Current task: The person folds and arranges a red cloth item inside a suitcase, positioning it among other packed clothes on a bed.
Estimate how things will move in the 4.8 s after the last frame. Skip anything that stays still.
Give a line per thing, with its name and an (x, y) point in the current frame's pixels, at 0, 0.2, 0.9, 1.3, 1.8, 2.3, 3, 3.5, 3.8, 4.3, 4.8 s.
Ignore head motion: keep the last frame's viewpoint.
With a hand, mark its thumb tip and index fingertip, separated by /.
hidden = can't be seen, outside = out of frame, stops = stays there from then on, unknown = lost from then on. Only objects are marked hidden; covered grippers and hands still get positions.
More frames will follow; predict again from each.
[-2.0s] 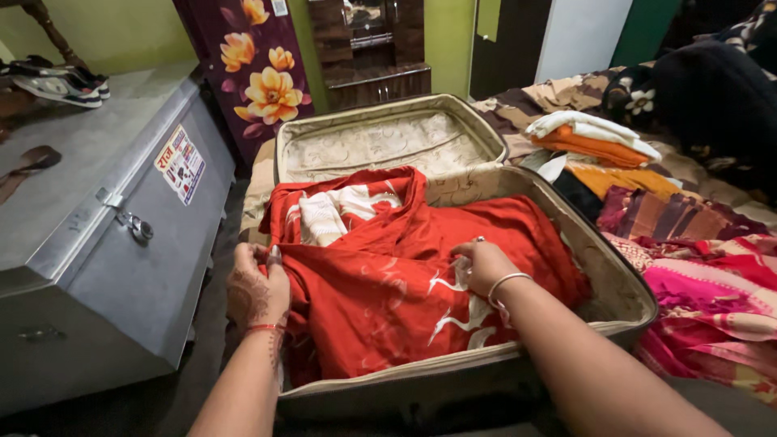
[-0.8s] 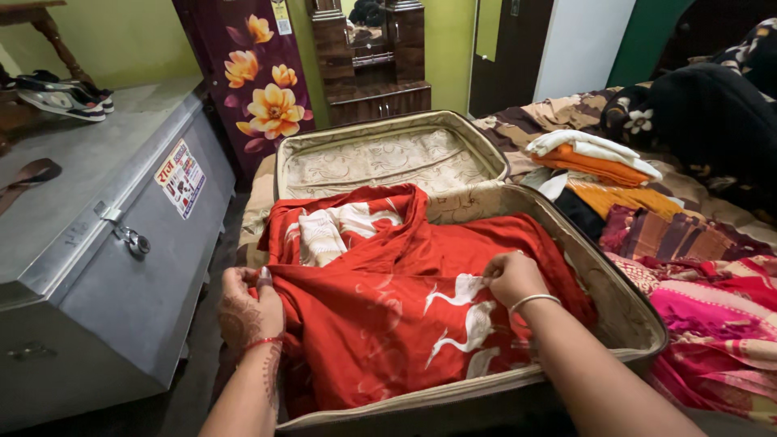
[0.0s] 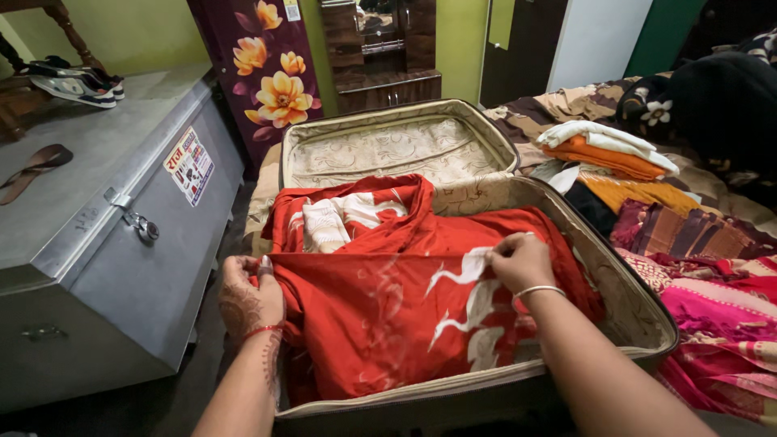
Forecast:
red garment with white crane print: (379, 294) (382, 292) (397, 285) (405, 287) (424, 283) (436, 300) (461, 274) (462, 276) (493, 254) (503, 255) (489, 258)
left hand: (266, 259)/(256, 265) (267, 258)/(257, 265) (344, 232)/(336, 230) (439, 259)/(421, 239) (398, 233)/(374, 209) (449, 228)/(438, 219) (414, 225)/(415, 206) (464, 214)/(454, 193) (448, 231)/(441, 208) (438, 255)/(432, 236) (405, 228)/(385, 216)
right hand: (490, 254)/(497, 253) (500, 242)/(505, 243) (478, 221)/(475, 222) (434, 253)/(444, 258) (519, 217)/(534, 230) (444, 266)/(446, 220) (509, 185)/(503, 191) (491, 206)/(490, 182) (570, 146)/(569, 124) (631, 120)/(641, 99) (664, 118)/(678, 104)

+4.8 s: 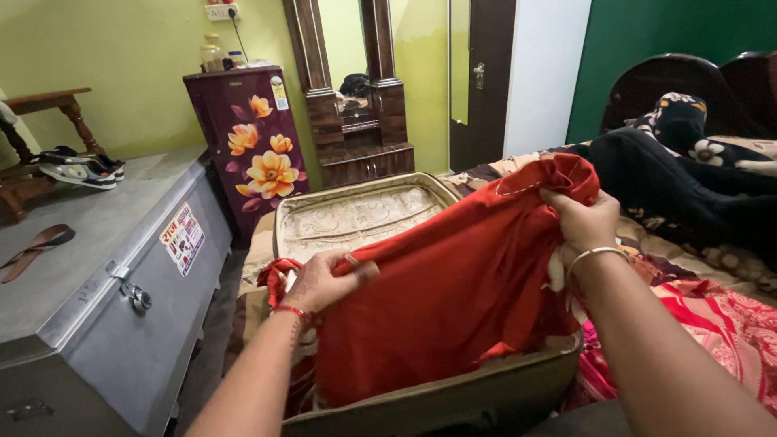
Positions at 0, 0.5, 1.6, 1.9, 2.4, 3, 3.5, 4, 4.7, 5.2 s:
red garment with white crane print: (437, 297) (443, 296) (464, 333) (455, 334) (450, 328) (453, 331) (455, 329) (433, 318) (407, 321) (403, 319)
left hand: (372, 277)/(357, 269) (341, 296)/(346, 295) (434, 309)/(423, 301) (404, 334)/(394, 319) (339, 295)/(338, 292) (318, 338)/(293, 347) (313, 340)/(306, 346) (224, 254)/(218, 249) (182, 261)/(172, 254) (206, 269)/(185, 248)
right hand: (545, 190)/(554, 180) (569, 206)/(579, 197) (439, 304)/(431, 262) (427, 277)/(430, 279) (468, 232)/(466, 240) (468, 258)/(474, 262) (470, 259)/(475, 262) (471, 249)/(465, 247) (416, 305)/(408, 272) (445, 238)/(445, 241)

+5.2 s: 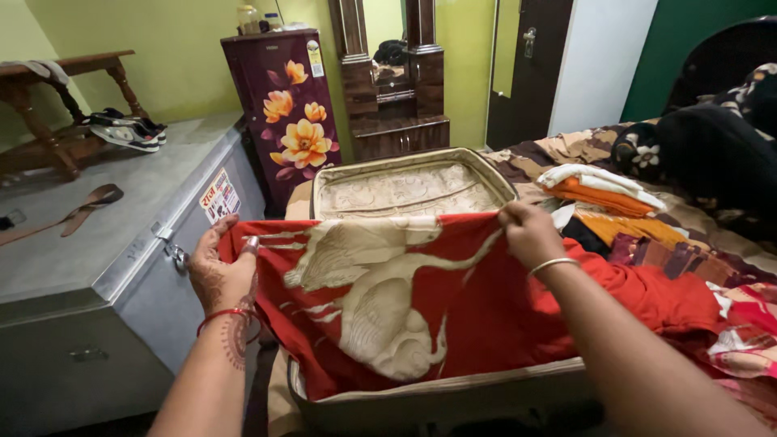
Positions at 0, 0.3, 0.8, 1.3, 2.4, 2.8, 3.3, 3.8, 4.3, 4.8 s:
red garment with white crane print: (455, 301) (458, 273) (470, 283) (472, 287) (498, 299) (491, 294) (484, 288) (475, 290) (471, 287) (463, 292)
left hand: (255, 238)/(235, 216) (251, 204)/(237, 183) (318, 226)/(278, 179) (330, 226)/(318, 207) (469, 307)/(449, 275) (509, 305)/(493, 276) (520, 266)/(547, 282) (530, 293)/(536, 291) (524, 293)/(513, 286) (489, 283)/(487, 278)
right hand: (501, 217)/(501, 220) (525, 175)/(526, 187) (493, 177)/(502, 179) (489, 211)/(499, 212) (666, 253)/(683, 247) (685, 302)/(697, 287) (559, 289)/(544, 271) (587, 278)/(596, 272) (556, 291)/(563, 285) (604, 260)/(589, 250)

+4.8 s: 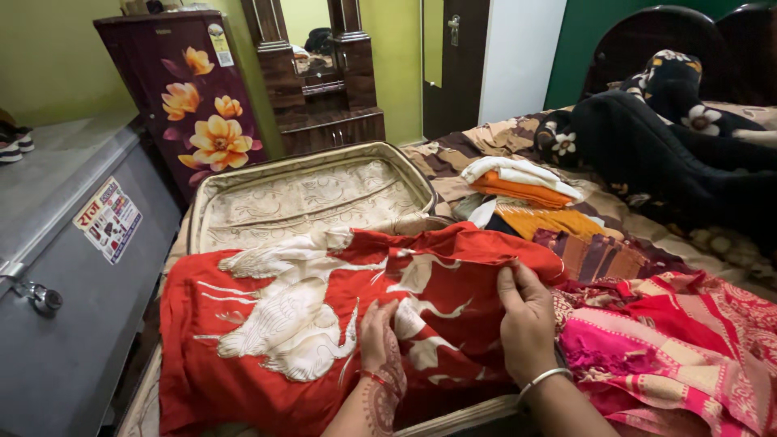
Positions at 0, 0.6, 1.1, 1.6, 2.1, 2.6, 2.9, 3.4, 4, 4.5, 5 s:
red garment with white crane print: (358, 316) (361, 312) (376, 317) (394, 295) (387, 312) (364, 310) (353, 308) (352, 318) (385, 294) (467, 298) (438, 296)
left hand: (391, 299)/(392, 292) (391, 293)/(395, 296) (368, 236)/(374, 232) (382, 181)/(403, 177) (341, 206)/(344, 199) (321, 306)/(338, 298) (318, 320)/(334, 313) (277, 311)/(291, 302) (340, 209)/(355, 200) (516, 170)/(518, 162) (437, 199)/(431, 192)
right hand: (501, 270)/(488, 257) (462, 283)/(454, 274) (465, 286)/(438, 257) (552, 252)/(526, 233) (499, 277)/(489, 271) (503, 296)/(486, 287) (497, 257)/(482, 256) (460, 262)/(447, 264) (585, 214)/(567, 204) (719, 286)/(688, 272) (678, 258)/(661, 258)

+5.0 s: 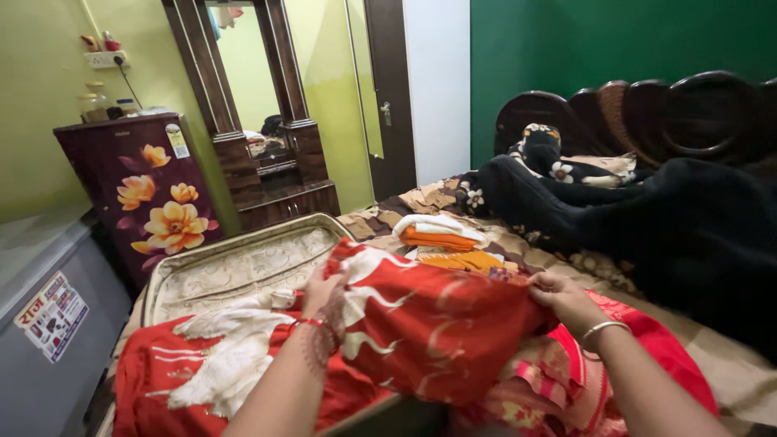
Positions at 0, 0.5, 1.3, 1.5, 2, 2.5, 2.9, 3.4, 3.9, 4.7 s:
red garment with white crane print: (358, 346) (341, 357) (326, 359) (326, 357) (327, 356) (325, 359) (318, 360) (325, 363) (331, 368) (324, 370)
left hand: (350, 266)/(347, 261) (323, 312)/(312, 311) (426, 373)/(434, 327) (441, 373)/(451, 331) (413, 332)/(422, 325) (423, 352)/(425, 331) (402, 353)/(385, 368) (443, 371)/(415, 357) (440, 344)/(438, 341) (479, 379)/(459, 326)
right hand: (531, 291)/(523, 293) (478, 291)/(490, 290) (531, 340)/(518, 322) (536, 315)/(526, 302) (554, 290)/(545, 286) (547, 303)/(545, 300) (521, 326)/(530, 334) (550, 297)/(539, 294) (547, 311)/(558, 315) (518, 309)/(527, 300)

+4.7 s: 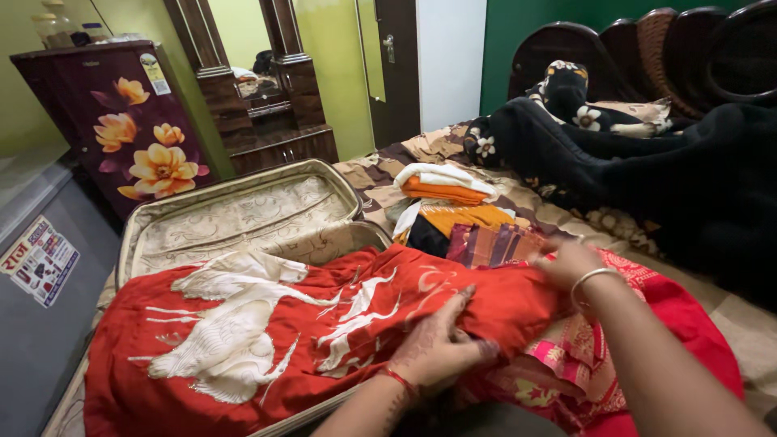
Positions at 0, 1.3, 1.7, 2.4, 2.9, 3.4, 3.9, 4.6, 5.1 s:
red garment with white crane print: (316, 325) (222, 332) (236, 324) (243, 354) (247, 343) (253, 342) (237, 339) (244, 350) (251, 347)
left hand: (491, 343)/(468, 282) (242, 259)/(303, 243) (167, 264)/(222, 252) (169, 308)/(141, 306) (171, 325)/(150, 291) (188, 328)/(146, 303) (249, 376)/(238, 346) (194, 410)/(210, 389) (264, 351)/(257, 325)
right hand: (530, 262)/(540, 253) (247, 289)/(245, 289) (151, 291)/(135, 273) (284, 293)/(289, 278) (332, 283)/(328, 266) (341, 279)/(353, 257) (299, 350)/(292, 329) (355, 337)/(346, 329) (350, 302)/(373, 288)

